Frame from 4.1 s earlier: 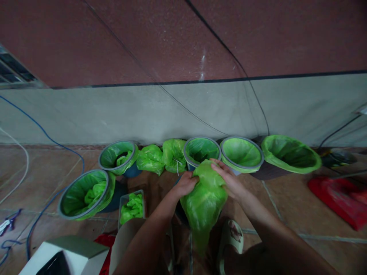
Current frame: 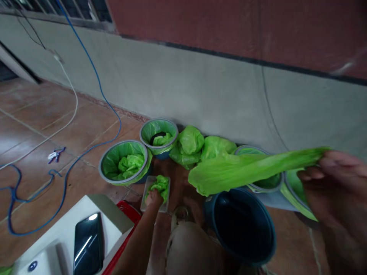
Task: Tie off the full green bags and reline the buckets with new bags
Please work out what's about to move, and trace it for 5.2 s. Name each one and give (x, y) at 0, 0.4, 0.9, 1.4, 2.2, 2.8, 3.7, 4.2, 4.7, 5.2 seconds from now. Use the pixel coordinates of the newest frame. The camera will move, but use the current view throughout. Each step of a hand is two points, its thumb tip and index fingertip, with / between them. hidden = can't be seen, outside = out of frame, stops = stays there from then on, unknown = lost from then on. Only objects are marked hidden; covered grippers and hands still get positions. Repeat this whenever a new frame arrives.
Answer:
empty green bin liner: (252, 168) outside hidden hidden hidden hidden hidden outside hidden hidden
left hand: (165, 194)/(161, 190) outside unknown

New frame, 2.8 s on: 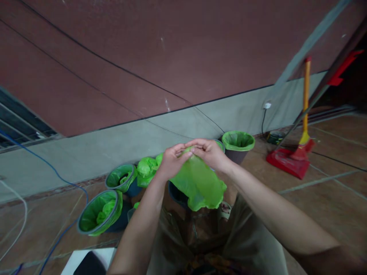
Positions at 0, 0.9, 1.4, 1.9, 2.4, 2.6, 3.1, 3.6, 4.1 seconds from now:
empty green bin liner: (200, 182) (176, 188) (176, 184) (177, 178) (178, 173) (178, 172) (194, 161) (189, 173) (180, 179)
left hand: (195, 154)/(194, 149) (140, 162)/(137, 160) (128, 177)/(123, 176) (130, 182)/(126, 179) (131, 185)/(129, 184) (136, 182)/(132, 178) (184, 176)/(186, 169) (162, 160)/(162, 157) (165, 149)/(165, 146)

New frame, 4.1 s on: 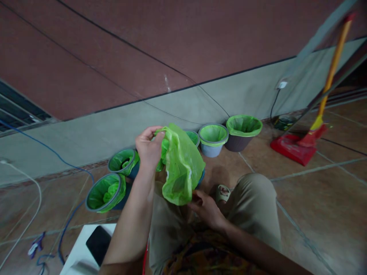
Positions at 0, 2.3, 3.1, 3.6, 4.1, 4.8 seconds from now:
empty green bin liner: (181, 164) (197, 136) (169, 206) (169, 211) (163, 209) (166, 184)
left hand: (164, 132)/(163, 129) (131, 164)/(127, 168) (132, 195)/(141, 196) (144, 210)/(144, 207) (138, 215)/(140, 210) (115, 189)/(109, 182)
right hand: (189, 205)/(188, 198) (228, 178)/(223, 180) (149, 260)/(145, 264) (186, 176)/(186, 174) unknown

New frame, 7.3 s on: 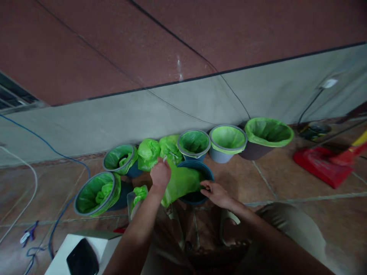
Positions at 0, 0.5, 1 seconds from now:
empty green bin liner: (181, 182) (194, 185) (197, 184)
left hand: (164, 162)/(161, 163) (197, 167)/(197, 169) (191, 185)/(192, 183)
right hand: (201, 192)/(199, 186) (193, 179)/(194, 177) unknown

